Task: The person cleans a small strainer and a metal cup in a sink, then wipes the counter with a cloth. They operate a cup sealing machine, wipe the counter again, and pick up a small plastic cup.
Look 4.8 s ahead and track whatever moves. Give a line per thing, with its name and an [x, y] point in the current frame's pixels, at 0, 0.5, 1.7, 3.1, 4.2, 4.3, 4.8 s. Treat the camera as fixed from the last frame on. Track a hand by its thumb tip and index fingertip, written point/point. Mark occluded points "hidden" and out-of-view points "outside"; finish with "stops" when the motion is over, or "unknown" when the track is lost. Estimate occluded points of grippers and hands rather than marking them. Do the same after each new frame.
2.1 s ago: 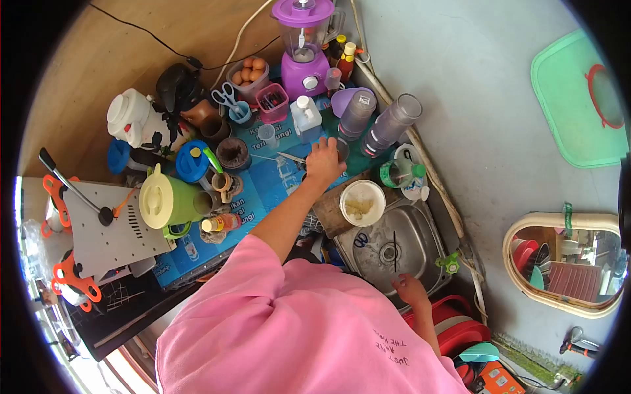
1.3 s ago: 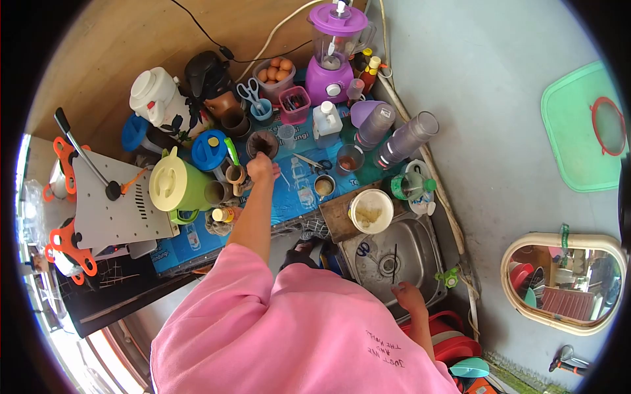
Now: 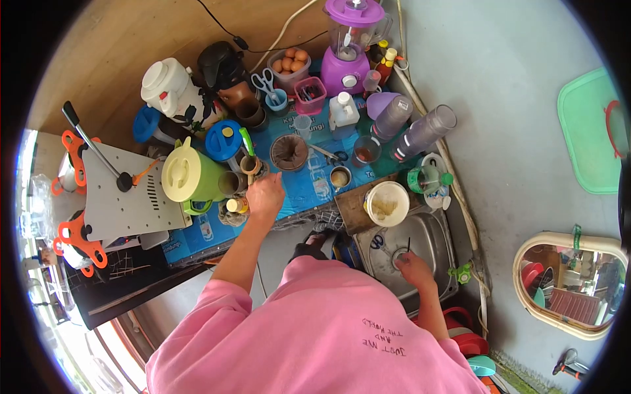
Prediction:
brown cloth strainer with wire handle: [289, 153] [283, 144] [419, 224] [444, 275] [443, 268] [442, 268] [448, 268]
left hand: [279, 172]/[275, 181] [271, 167]/[267, 176] [372, 222]/[357, 228] [439, 276]/[432, 273] [431, 267]/[424, 263] [430, 267]/[423, 264] [444, 271]/[438, 267]
right hand: [396, 261]/[405, 256] [390, 249]/[399, 244] [471, 278]/[483, 278] [440, 266]/[437, 255] [436, 259]/[434, 255] [434, 259]/[433, 255] [432, 266]/[430, 261]

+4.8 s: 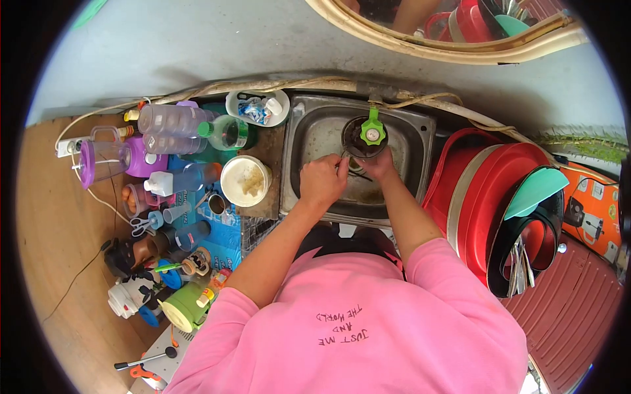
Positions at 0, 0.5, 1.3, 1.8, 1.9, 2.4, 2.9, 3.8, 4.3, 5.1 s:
brown cloth strainer with wire handle: [362, 139] [360, 142] [356, 151] [372, 144] [370, 144] [361, 150] [360, 146] [383, 138] [378, 144] [384, 109]
left hand: [347, 157]/[338, 161] [348, 157]/[340, 162] [345, 164]/[341, 166] [359, 163]/[361, 163] [360, 165]/[362, 165] [366, 137]/[354, 124] [370, 144]/[384, 120] [347, 174]/[352, 167] [323, 161]/[322, 155] [260, 48]/[259, 79]
right hand: [374, 138]/[367, 137] [366, 128]/[356, 129] [357, 134]/[353, 138] [401, 140]/[399, 133] [396, 136]/[385, 129] [365, 129]/[356, 125] [371, 130]/[362, 121] [406, 105]/[406, 121] [367, 137]/[385, 159] [351, 113]/[368, 122]

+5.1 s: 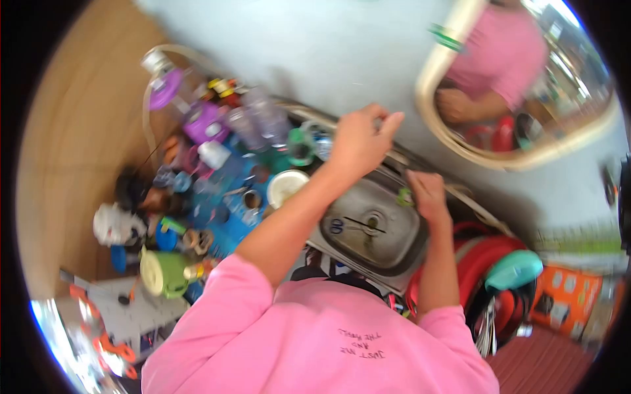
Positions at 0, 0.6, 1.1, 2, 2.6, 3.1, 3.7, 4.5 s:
brown cloth strainer with wire handle: [420, 183] [429, 164] [319, 170] [163, 190] [164, 202] [170, 204] stops
clear plastic cup: hidden [207, 213] [207, 213] [207, 213] [207, 213] [204, 211] [286, 181] [358, 206]
left hand: [400, 112]/[384, 126] [365, 209]/[353, 224] [302, 126]/[297, 142] [140, 226]/[145, 229] [151, 222]/[153, 228] [165, 219]/[158, 211] [282, 189]/[278, 152] [353, 209]/[365, 178]
right hand: [409, 172]/[415, 183] [429, 157]/[428, 145] [364, 156]/[384, 170] [223, 205]/[232, 214] [212, 218]/[213, 205] [199, 219]/[194, 194] [315, 183]/[323, 166] [382, 212]/[380, 208]

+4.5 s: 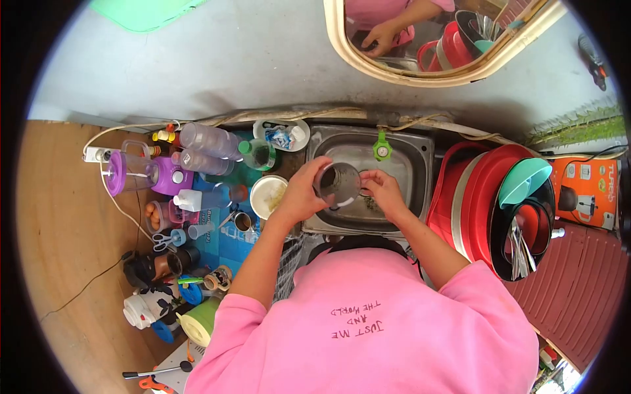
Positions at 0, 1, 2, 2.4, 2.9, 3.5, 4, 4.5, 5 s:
clear plastic cup: [336, 184] [376, 172] [336, 172] [319, 172] [312, 183] [322, 174] [335, 196] [399, 265] [448, 311]
left hand: [332, 192]/[328, 157] [375, 179]/[384, 164] [339, 196]/[327, 158] [333, 198]/[310, 160] [321, 196]/[298, 156] [333, 193]/[317, 152] [355, 220]/[349, 186] [395, 291]/[416, 269] [436, 328]/[456, 314]
right hand: [364, 178]/[360, 174] [381, 160]/[367, 158] [382, 161]/[386, 173] [390, 151]/[392, 165] [409, 141]/[402, 160] [414, 154]/[404, 175] [395, 167]/[394, 176] [430, 302]/[426, 307] [427, 392]/[426, 388]

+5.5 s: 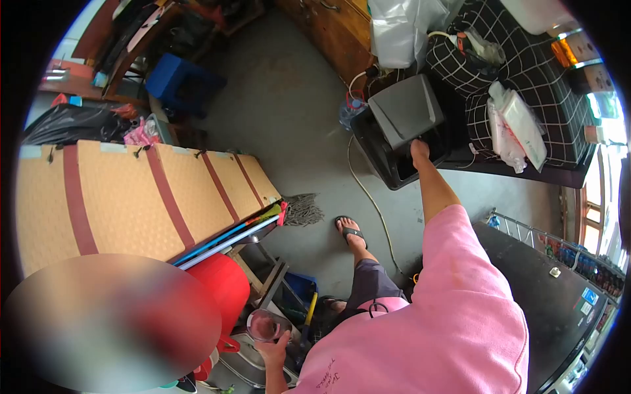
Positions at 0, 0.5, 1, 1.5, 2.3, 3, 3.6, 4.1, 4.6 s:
clear plastic cup: [266, 327] [261, 376] outside [242, 375] [238, 376] [244, 369] [253, 357] [251, 370] [242, 386]
left hand: [288, 331]/[261, 316] [274, 373]/[254, 374] outside outside outside/[232, 393] outside outside outside [239, 387]/[244, 380]
right hand: [414, 135]/[412, 140] [361, 172]/[367, 173] outside/[241, 393] [248, 380]/[232, 370] [246, 380]/[233, 375] [247, 372]/[237, 366] [252, 367]/[255, 355] [249, 377]/[249, 368] [249, 387]/[240, 387]

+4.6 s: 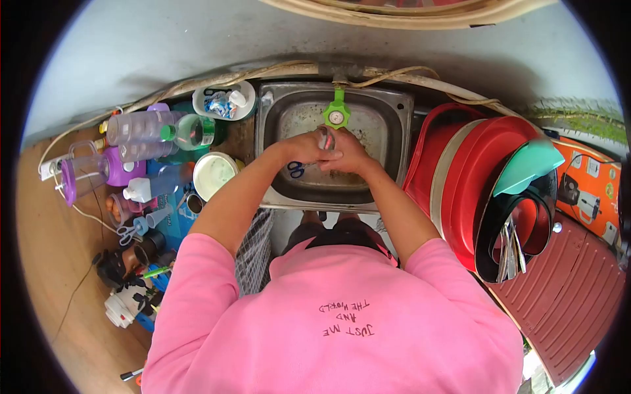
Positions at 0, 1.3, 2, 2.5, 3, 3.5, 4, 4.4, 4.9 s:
clear plastic cup: [328, 143] [349, 139] [356, 165] [344, 161] [343, 147] [350, 128] [356, 111] [342, 132] [333, 152]
yellowish dish sponge: hidden hidden [340, 158] [273, 130] [221, 176] [224, 183] [224, 183] [224, 183] [219, 177]
green tap knob: [336, 116] [336, 116] [336, 116] [336, 116] [336, 116] [336, 102] [338, 120] [340, 117] [346, 111]
left hand: [340, 151]/[327, 138] [356, 137]/[356, 134] [349, 162]/[353, 155] [289, 124]/[286, 125] [214, 177]/[214, 170] [355, 105]/[330, 110] [346, 100]/[339, 128] [350, 102]/[336, 122] [227, 173]/[224, 172]
right hand: [322, 158]/[325, 131] [368, 124]/[358, 125] [366, 147]/[349, 166] [350, 160]/[336, 167] [329, 160]/[332, 152] [331, 118]/[330, 118] [336, 105]/[330, 105] [324, 144]/[345, 128] [326, 161]/[334, 147]

